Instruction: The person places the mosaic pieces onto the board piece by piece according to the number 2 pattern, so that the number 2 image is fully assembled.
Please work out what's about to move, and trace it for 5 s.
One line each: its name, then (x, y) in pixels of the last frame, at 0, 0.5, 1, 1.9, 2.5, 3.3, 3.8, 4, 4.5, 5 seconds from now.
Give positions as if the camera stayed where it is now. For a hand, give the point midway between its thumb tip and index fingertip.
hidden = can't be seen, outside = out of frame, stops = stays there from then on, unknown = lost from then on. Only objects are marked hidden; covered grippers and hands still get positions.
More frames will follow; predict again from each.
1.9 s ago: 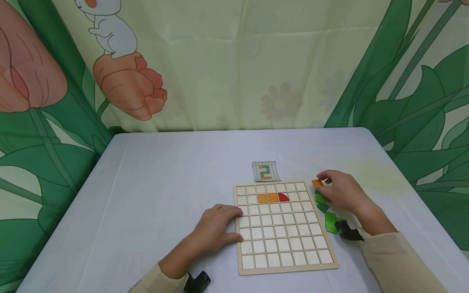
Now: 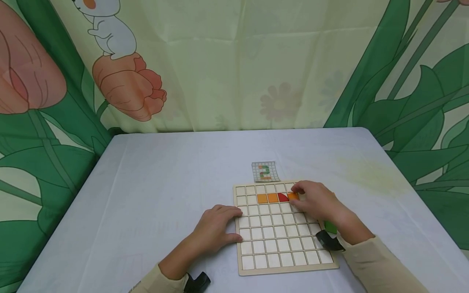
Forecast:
orange square mosaic tile: (293, 196) (291, 201) (290, 205) (288, 207) stops
right hand: (294, 197) (292, 202) (292, 205) (294, 205) (293, 207) (296, 201) (314, 190) (316, 190) (324, 188) (321, 188)

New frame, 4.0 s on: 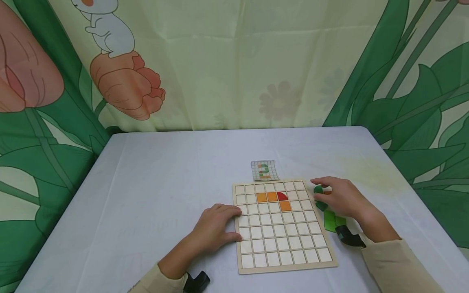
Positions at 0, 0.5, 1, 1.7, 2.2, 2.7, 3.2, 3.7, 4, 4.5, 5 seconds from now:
dark green quarter-circle tile: (319, 190) (319, 190) (318, 189) (319, 188) (320, 187) (320, 185) (317, 186) (316, 185) (316, 184) (315, 184) (309, 188)
right hand: (315, 189) (323, 187) (320, 187) (324, 185) (321, 185) (321, 186) (321, 185) (318, 184) (318, 185) (319, 184) (311, 188)

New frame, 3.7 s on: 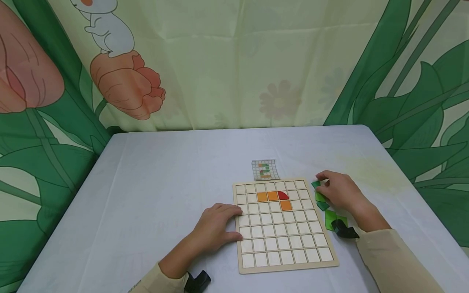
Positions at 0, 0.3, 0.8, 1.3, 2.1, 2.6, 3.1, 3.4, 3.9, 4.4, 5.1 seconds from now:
dark green quarter-circle tile: (317, 184) (317, 184) (316, 184) (310, 187) (296, 201) (292, 207) (290, 212) (290, 214) stops
right hand: (319, 183) (319, 184) (319, 183) (312, 188) (298, 201) (294, 209) (292, 214) stops

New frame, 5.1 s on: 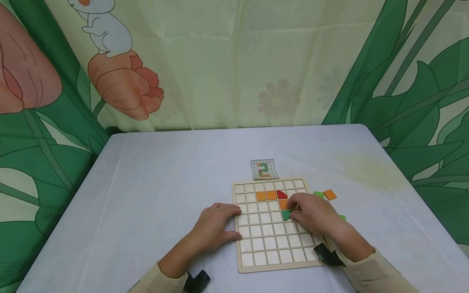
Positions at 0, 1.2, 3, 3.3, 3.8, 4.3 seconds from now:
orange square mosaic tile: (330, 195) (330, 195) (330, 193) (329, 193) (319, 193) (306, 196)
right hand: (293, 213) (326, 191) (330, 194) (328, 194) (318, 194) (305, 197)

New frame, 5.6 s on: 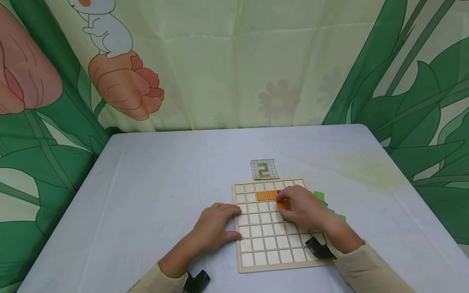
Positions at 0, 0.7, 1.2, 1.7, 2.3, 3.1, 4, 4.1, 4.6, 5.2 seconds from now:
orange square mosaic tile: (282, 206) (277, 210) (274, 212) (274, 214) stops
right hand: (281, 207) (277, 212) (274, 215) (275, 217) (277, 216) (280, 214) (298, 200) (301, 200) (315, 203) (324, 203)

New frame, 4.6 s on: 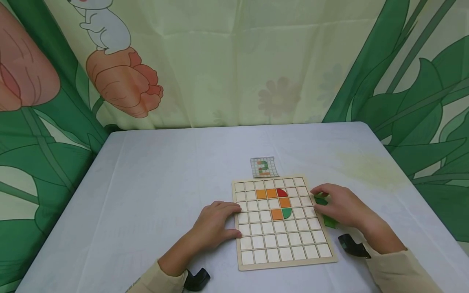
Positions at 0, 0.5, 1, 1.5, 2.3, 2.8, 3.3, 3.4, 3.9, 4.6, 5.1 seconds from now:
dark green quarter-circle tile: (321, 201) (321, 201) (322, 200) (323, 199) (322, 197) (318, 196) (303, 197) (299, 198) (283, 204) (269, 214) (267, 215)
right hand: (315, 201) (325, 201) (326, 202) (326, 199) (327, 199) (322, 197) (306, 198) (303, 199) (287, 205) (272, 215) (270, 216)

